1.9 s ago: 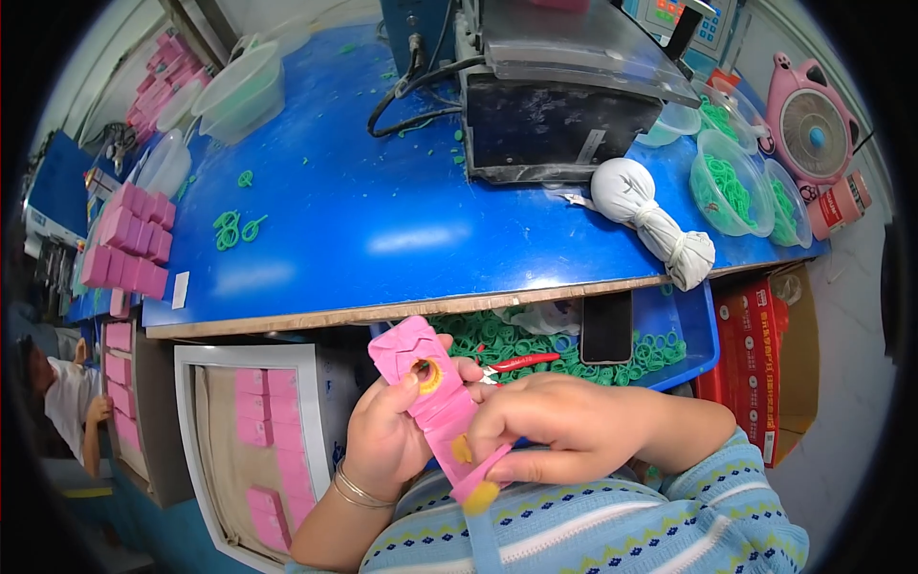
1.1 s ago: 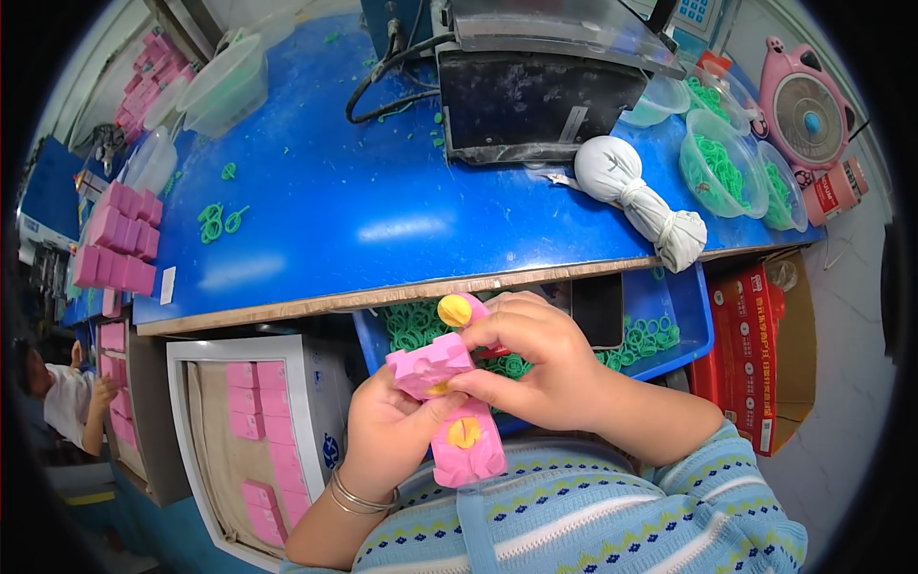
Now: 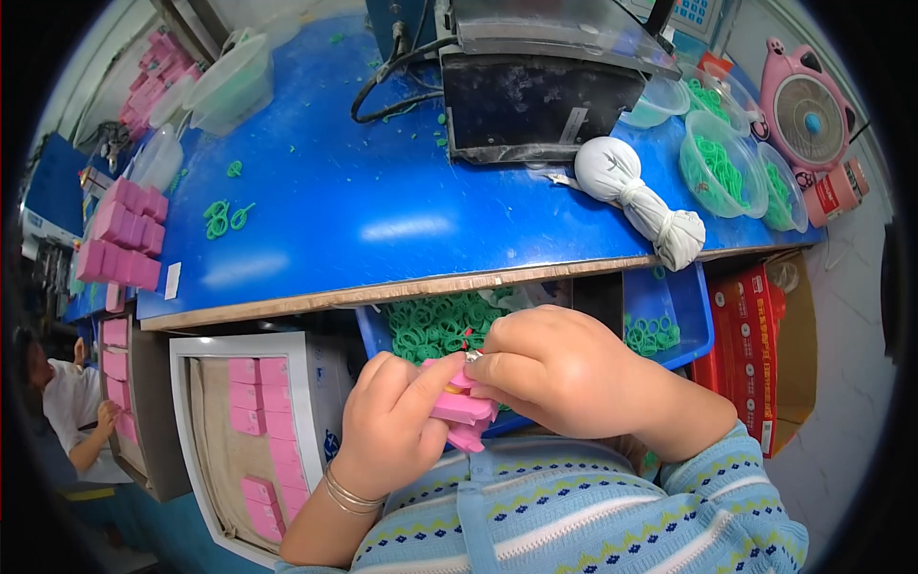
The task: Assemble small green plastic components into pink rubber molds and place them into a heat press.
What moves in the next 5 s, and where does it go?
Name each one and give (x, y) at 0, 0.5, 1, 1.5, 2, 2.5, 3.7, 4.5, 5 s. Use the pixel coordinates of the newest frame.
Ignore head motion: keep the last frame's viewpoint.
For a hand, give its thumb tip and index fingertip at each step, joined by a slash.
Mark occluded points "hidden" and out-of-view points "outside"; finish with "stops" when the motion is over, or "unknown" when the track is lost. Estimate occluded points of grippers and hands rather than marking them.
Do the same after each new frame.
pink rubber mold: (459, 405) (470, 432) (467, 408) (452, 383) (442, 407) (450, 401) (432, 372) (475, 381) (379, 261)
left hand: (429, 404)/(451, 357) (465, 419)/(472, 386) (467, 392)/(463, 359) (441, 380)/(428, 348) (449, 391)/(433, 352) (447, 402)/(428, 349) (432, 410)/(423, 339) (482, 427)/(466, 332) (395, 317)/(346, 223)
right hand: (500, 400)/(504, 378) (456, 356)/(481, 365) (452, 340)/(479, 340) (461, 378)/(468, 353) (456, 414)/(459, 369) (464, 393)/(454, 352) (468, 407)/(481, 333) (471, 293)/(440, 373) (610, 95)/(543, 106)

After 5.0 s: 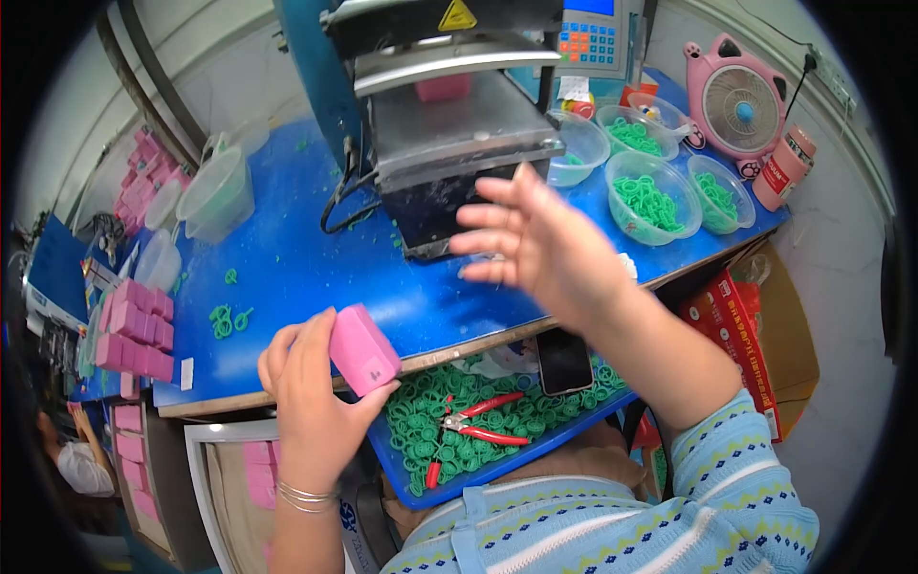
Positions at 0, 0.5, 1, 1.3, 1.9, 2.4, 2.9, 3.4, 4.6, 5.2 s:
pink rubber mold: (363, 349) (305, 345) (349, 325) (405, 392) (419, 360) (483, 119) (449, 84) hidden hidden hidden
pink rubber mold: (443, 88) (482, 163) (349, 315) (349, 315) (349, 315) (351, 326) (354, 325) (350, 328) (280, 479) (269, 514)
clear plastic plate: (459, 129) (497, 246) (435, 414) (418, 403) (442, 402) (506, 214) (459, 135) stops
left hand: (382, 393)/(330, 323) (357, 370)/(262, 307) (383, 363)/(307, 274) (443, 448)/(398, 391) (408, 418)/(335, 361) (380, 347)/(316, 303) (374, 349)/(315, 300) (365, 353)/(298, 302) (313, 487)/(261, 472) (295, 513)/(252, 509)
right hand: (513, 185)/(471, 200) (592, 305)/(518, 274) (496, 452)/(447, 426) (485, 467)/(442, 445) (517, 458)/(470, 434) (628, 208)/(530, 188) (575, 124)/(530, 142) (533, 134)/(508, 183) (552, 109)/(561, 148) unknown

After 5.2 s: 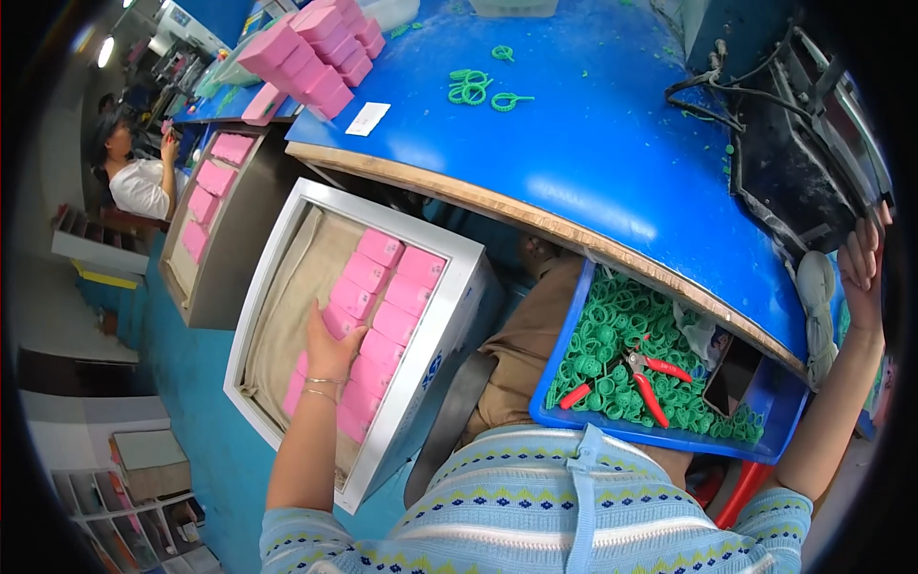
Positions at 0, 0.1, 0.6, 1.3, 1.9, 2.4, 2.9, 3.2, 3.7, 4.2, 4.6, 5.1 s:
pink rubber mold: (303, 369) (303, 369) (306, 343) (671, 413) (688, 403) (652, 365) (632, 360) (651, 369) (685, 392) (708, 389) (711, 385) (717, 400)
pink mold insert with yellow tip: hidden hidden hidden hidden (681, 398) (750, 286) (738, 287) (749, 289) stops
left hand: (361, 330)/(316, 300) (360, 331)/(314, 300) (326, 348)/(295, 313) (651, 445)/(692, 394) (660, 408)/(647, 370) (604, 349)/(600, 319) (587, 345)/(584, 318) (599, 344)/(622, 317) (672, 450)/(692, 335) (676, 503)/(707, 313) (678, 416)/(709, 310) (663, 399)/(696, 320)

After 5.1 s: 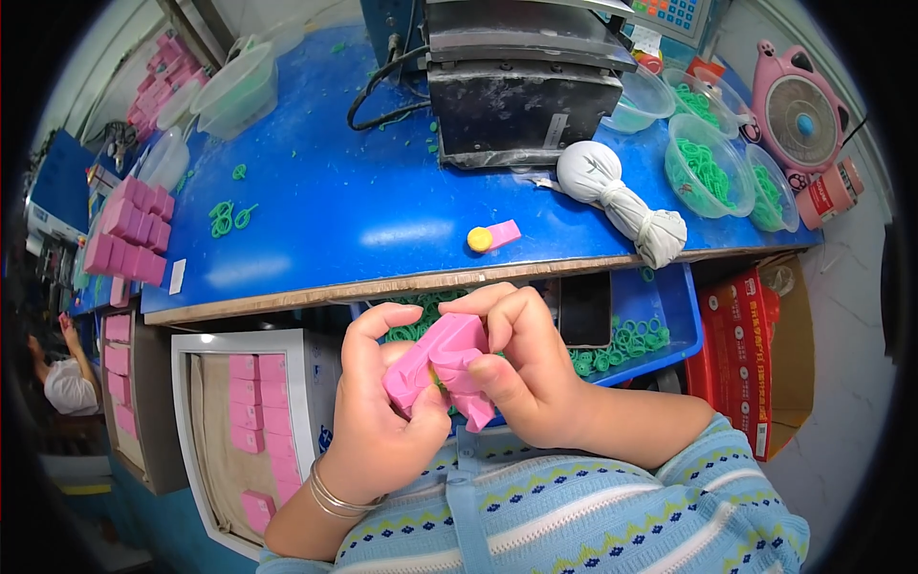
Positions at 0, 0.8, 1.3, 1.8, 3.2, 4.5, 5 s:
pink rubber mold: (442, 370) (355, 354) (374, 378) (364, 371) (349, 227) (362, 233) (362, 233)
green plastic ring with stem: hidden (320, 334) (374, 385) (400, 388) (436, 310) (459, 366) (429, 364)
left hand: (430, 388)/(404, 309) (241, 353)/(358, 301) (294, 314)/(394, 345) (296, 319)/(365, 312) (345, 237)/(308, 194) (449, 379)/(456, 363) (456, 385)/(443, 327)
right hand: (457, 379)/(478, 344) (447, 385)/(446, 372) (434, 437)/(430, 366) (426, 390)/(417, 371) (452, 320)/(433, 293) (465, 360)/(481, 375) (451, 346)/(474, 371)

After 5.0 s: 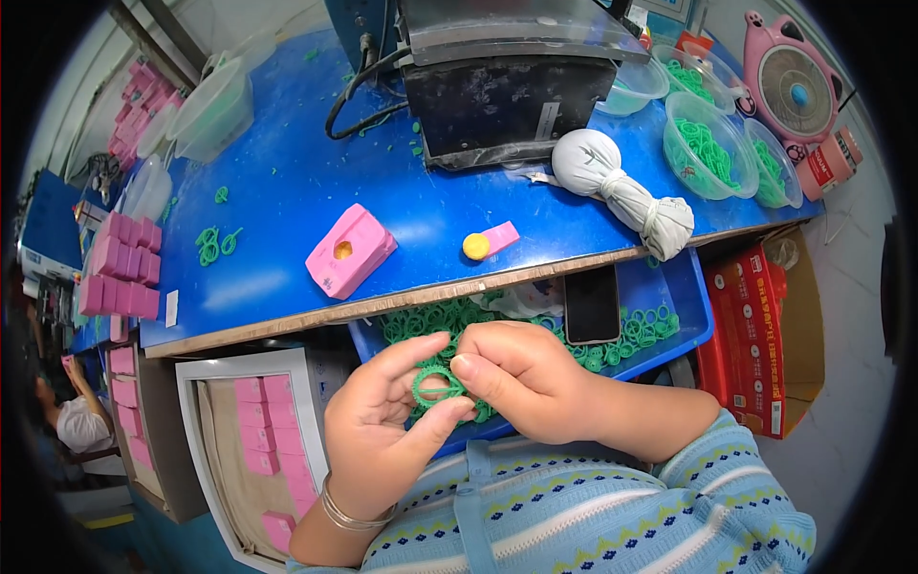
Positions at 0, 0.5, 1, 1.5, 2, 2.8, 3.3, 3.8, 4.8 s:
pink rubber mold: (350, 251) (350, 251) (350, 251) (350, 251) (350, 251) (350, 251) (336, 262) (371, 358) (433, 391)
pink mold insert with yellow tip: (489, 241) (489, 241) (489, 241) (489, 241) (489, 241) (489, 241) (489, 241) (483, 245) (442, 374)
green plastic ring with stem: (436, 386) (441, 404) (429, 398) (446, 403) hidden hidden hidden hidden hidden
left hand: (466, 405)/(447, 346) (466, 433)/(435, 365) (458, 426)/(422, 363) (474, 429)/(438, 363) (438, 412)/(443, 379) (346, 359)/(344, 352) (331, 284)/(297, 242) (387, 338)/(395, 298) (418, 387)/(423, 348)
right hand: (458, 368)/(483, 389) (471, 388)/(483, 403) (480, 408)/(486, 402) (482, 411)/(494, 403) (481, 418)/(493, 409) (703, 239)/(709, 238) (786, 177)/(791, 168) (520, 270)/(517, 221) (472, 384)/(472, 367)

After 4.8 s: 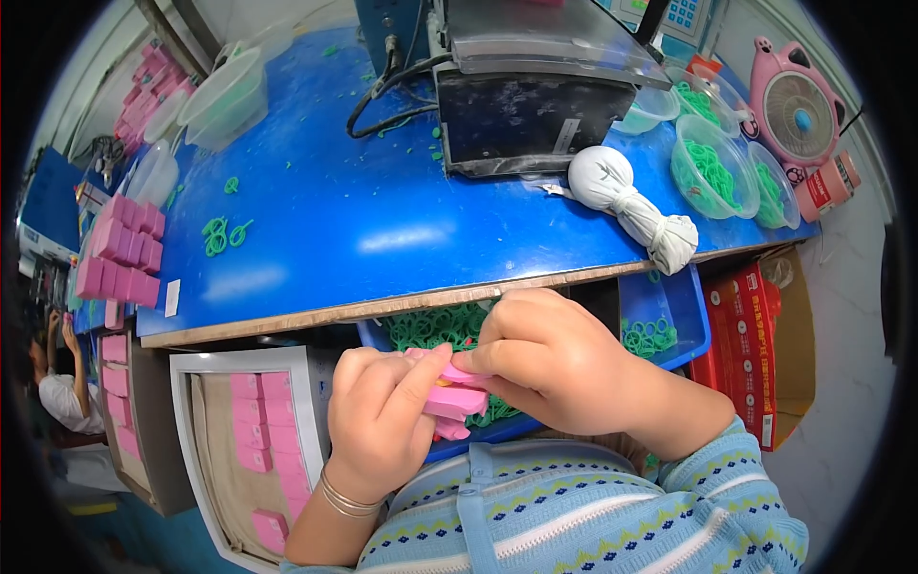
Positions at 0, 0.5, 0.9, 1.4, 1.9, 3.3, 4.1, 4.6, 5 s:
pink rubber mold: (448, 392) (482, 436) (481, 414) (467, 393) (457, 400) (445, 371) (442, 383) (460, 379) (362, 283)
left hand: (429, 389)/(439, 349) (466, 419)/(467, 384) (480, 419)/(469, 389) (458, 386)/(447, 354) (453, 388)/(436, 344) (450, 401)/(439, 314) (489, 452)/(448, 326) (469, 413)/(440, 325) (376, 329)/(326, 240)
right hand: (487, 386)/(488, 369) (453, 394)/(488, 372) (463, 364)/(477, 379) (474, 395)/(463, 347) (473, 406)/(462, 371) (476, 388)/(477, 347) (461, 345)/(431, 366) (449, 341)/(418, 348) (628, 73)/(554, 106)

